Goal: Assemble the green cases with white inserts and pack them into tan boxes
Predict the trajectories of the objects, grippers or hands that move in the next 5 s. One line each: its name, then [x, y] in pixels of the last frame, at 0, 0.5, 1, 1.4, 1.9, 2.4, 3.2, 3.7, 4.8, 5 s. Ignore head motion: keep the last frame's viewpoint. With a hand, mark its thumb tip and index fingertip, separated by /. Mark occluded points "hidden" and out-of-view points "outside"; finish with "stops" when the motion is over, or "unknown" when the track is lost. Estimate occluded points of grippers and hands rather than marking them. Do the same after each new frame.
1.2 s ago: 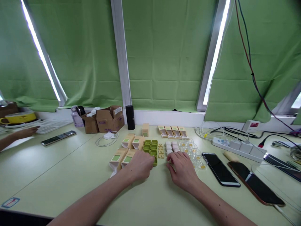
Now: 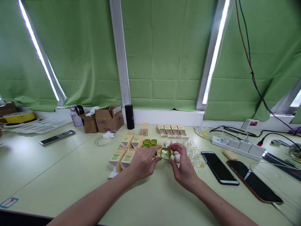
green case: [165, 153] [172, 145] [167, 148] [169, 149] [169, 152] [162, 143] [156, 137] [157, 137] [159, 140] [159, 140]
left hand: [159, 157]/[161, 149] [166, 150]/[167, 143] [167, 145]/[163, 157] [164, 146]/[163, 157] [162, 155]/[169, 145] [163, 148]/[164, 137] [155, 140]/[155, 131] [155, 141]/[155, 133] [159, 144]/[159, 135] [159, 144]/[159, 135]
right hand: [171, 159]/[171, 147] [174, 154]/[178, 142] [172, 156]/[170, 143] [169, 155]/[169, 145] [168, 155]/[167, 148] [171, 152]/[168, 149] [163, 165]/[161, 165] [167, 162]/[162, 163] [169, 154]/[167, 154] [169, 155]/[168, 153]

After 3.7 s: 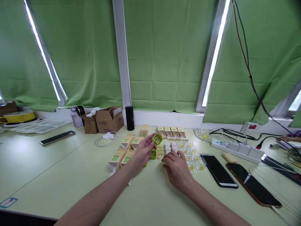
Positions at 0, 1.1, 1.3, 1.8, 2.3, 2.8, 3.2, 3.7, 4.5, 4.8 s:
green case: [157, 139] [160, 142] [160, 142] [161, 143] [163, 146] [165, 148] [167, 152] [167, 153] [169, 155] [169, 155]
small yellow ring clip: hidden [167, 157] [168, 156] [171, 150] [172, 151] [174, 151] [173, 152] [171, 153] hidden hidden
left hand: [156, 143]/[156, 134] [159, 145]/[159, 137] [159, 146]/[159, 137] [160, 147]/[160, 138] [163, 151]/[162, 141] [165, 153]/[163, 142] [168, 158]/[166, 146] [169, 161]/[167, 148] [170, 163]/[168, 150] [169, 163]/[169, 151]
right hand: [167, 164]/[162, 165] [169, 156]/[167, 156] [169, 156]/[168, 154] [173, 150]/[172, 152] [172, 152]/[174, 150] [173, 151]/[175, 149] [173, 153]/[172, 151] [175, 155]/[171, 153] [174, 156]/[171, 158] [173, 156]/[171, 159]

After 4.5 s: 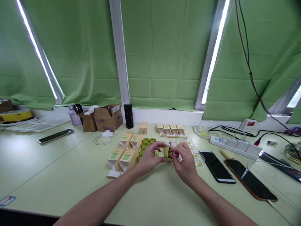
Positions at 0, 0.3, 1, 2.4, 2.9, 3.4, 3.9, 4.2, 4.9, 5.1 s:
left hand: [168, 160]/[167, 147] [168, 161]/[167, 148] [165, 155]/[165, 144] [163, 150]/[162, 153] [163, 150]/[162, 152] [163, 150]/[161, 152] [162, 149]/[160, 152] [161, 148]/[160, 151] [164, 156]/[165, 143] [163, 155]/[166, 145]
right hand: [173, 153]/[169, 155] [172, 153]/[170, 156] [171, 155]/[169, 144] [171, 156]/[168, 147] [171, 156]/[168, 147] [171, 156]/[168, 147] [170, 156]/[168, 147] [170, 156]/[168, 147] stops

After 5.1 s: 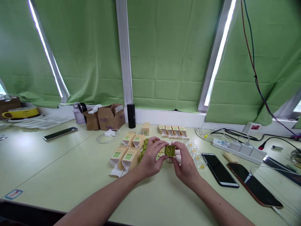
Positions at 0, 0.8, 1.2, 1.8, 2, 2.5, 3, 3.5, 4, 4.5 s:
small yellow ring clip: hidden hidden hidden hidden hidden hidden hidden [164, 149] [171, 147] hidden
left hand: [166, 155]/[169, 145] [165, 154]/[168, 145] [165, 154]/[169, 145] [165, 154]/[169, 145] [165, 154]/[169, 145] [166, 154]/[169, 144] [164, 149]/[163, 144] [166, 146]/[163, 152] [165, 151]/[164, 147] [167, 157]/[170, 143]
right hand: [174, 156]/[171, 145] [174, 156]/[168, 150] [174, 156]/[167, 150] [174, 156]/[167, 151] [174, 156]/[167, 151] [174, 156]/[167, 150] [174, 156]/[172, 145] [172, 157]/[169, 146] [172, 152]/[172, 145] [172, 152]/[169, 147]

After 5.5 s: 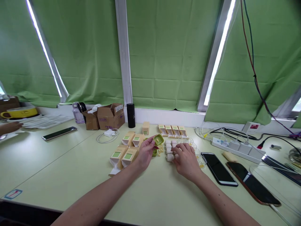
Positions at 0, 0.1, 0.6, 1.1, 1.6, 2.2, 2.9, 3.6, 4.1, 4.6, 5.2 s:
green case: [159, 140] [159, 140] [159, 140] [159, 141] [160, 142] [163, 145] [164, 146] [166, 149] stops
white insert: [170, 158] [170, 158] [170, 155] [175, 146] [174, 149] [174, 149] [174, 146] [171, 149] stops
left hand: [157, 141]/[158, 139] [157, 141]/[159, 139] [157, 142]/[159, 138] [157, 142]/[159, 138] [158, 143]/[160, 138] [162, 143]/[163, 144] [163, 144]/[163, 144] [167, 148]/[164, 144] [170, 152]/[166, 147] [172, 154]/[166, 147] [168, 154]/[166, 141]
right hand: [176, 159]/[172, 153] [174, 160]/[170, 154] [174, 158]/[169, 153] [179, 146]/[175, 146] [175, 152]/[174, 145] [172, 150]/[174, 145] [175, 148]/[173, 142] [170, 150]/[170, 147] [171, 150]/[170, 147] [171, 148]/[170, 146] [170, 151]/[171, 150]

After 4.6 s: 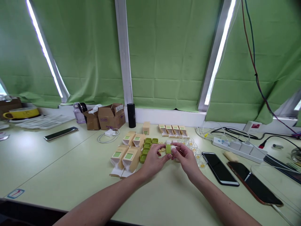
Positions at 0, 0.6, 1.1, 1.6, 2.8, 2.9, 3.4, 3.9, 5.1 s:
left hand: [172, 154]/[167, 147] [169, 154]/[167, 141] [171, 152]/[171, 144] [170, 153]/[171, 141] [171, 152]/[171, 144] stops
right hand: [172, 148]/[171, 145] [171, 150]/[172, 150] [172, 155]/[167, 148] [172, 156]/[167, 149] [172, 155]/[168, 148] [173, 155]/[168, 148] [172, 156]/[167, 149] [172, 155]/[167, 148] [173, 153]/[171, 143]

